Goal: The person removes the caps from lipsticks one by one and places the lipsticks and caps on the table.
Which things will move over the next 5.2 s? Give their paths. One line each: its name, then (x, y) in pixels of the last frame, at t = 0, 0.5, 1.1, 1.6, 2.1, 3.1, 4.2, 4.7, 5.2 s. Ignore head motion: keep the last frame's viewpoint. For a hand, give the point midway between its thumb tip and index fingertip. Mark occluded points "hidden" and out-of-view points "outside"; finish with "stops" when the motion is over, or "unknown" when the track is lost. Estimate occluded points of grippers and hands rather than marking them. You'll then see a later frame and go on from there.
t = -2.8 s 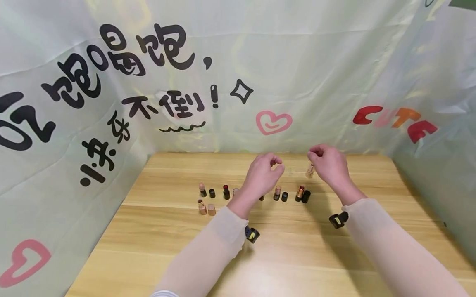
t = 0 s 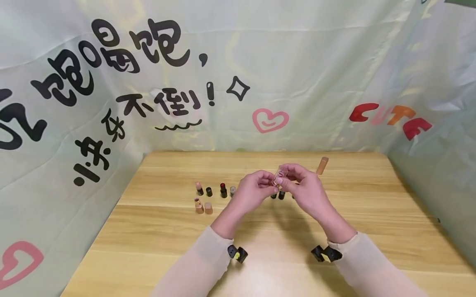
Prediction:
rose-gold lipstick with clear base: (276, 184) (268, 198) stops
clear lipstick cap: (280, 176) (271, 192) (269, 193) (269, 193) (270, 194) (269, 195) (269, 195) (271, 194) (273, 191)
left hand: (282, 184) (275, 200) (273, 202) (275, 204) (275, 204) (275, 202) (276, 204) stops
right hand: (282, 174) (273, 192) (269, 193) (270, 194) (270, 194) (269, 196) (270, 197) (273, 195) (278, 188)

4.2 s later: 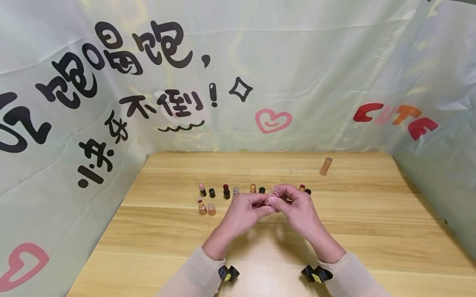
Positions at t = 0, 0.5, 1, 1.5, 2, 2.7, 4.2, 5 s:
rose-gold lipstick with clear base: (269, 203) (270, 203) (271, 202) (252, 195) (229, 201) (227, 206) stops
clear lipstick cap: (272, 196) (274, 196) (277, 192) (277, 192) (254, 202) (239, 207) (237, 207) hidden
left hand: (279, 206) (280, 205) (279, 207) (258, 199) (236, 205) (232, 210) (230, 208) (254, 180)
right hand: (274, 198) (276, 197) (281, 190) (280, 189) (256, 202) (243, 208) (244, 208) (271, 183)

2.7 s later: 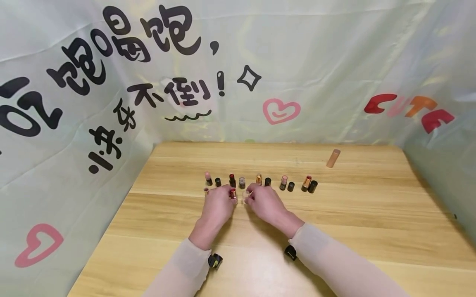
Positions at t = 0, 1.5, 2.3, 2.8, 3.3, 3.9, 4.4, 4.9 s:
lipstick with tan base: (331, 163) (331, 163) (331, 163) (331, 163) (331, 163) (331, 163) (329, 164) (316, 161)
tan lipstick cap: (335, 155) (335, 155) (335, 155) (335, 155) (335, 155) (335, 155) (334, 157) (320, 153)
left hand: (238, 200) (237, 198) (261, 171) (302, 154) (318, 157) (320, 162) stops
right hand: (249, 198) (250, 199) (278, 174) (315, 153) (336, 155) (342, 150) (337, 154) (327, 147)

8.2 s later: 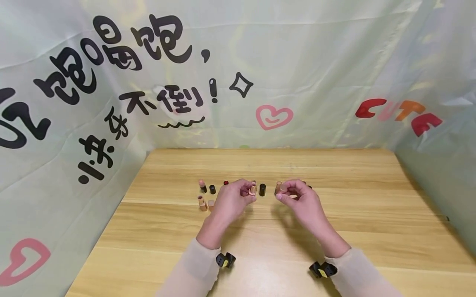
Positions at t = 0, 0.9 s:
lipstick with tan base: (253, 190) (253, 202)
tan lipstick cap: (280, 189) (265, 206)
right hand: (283, 192) (270, 210)

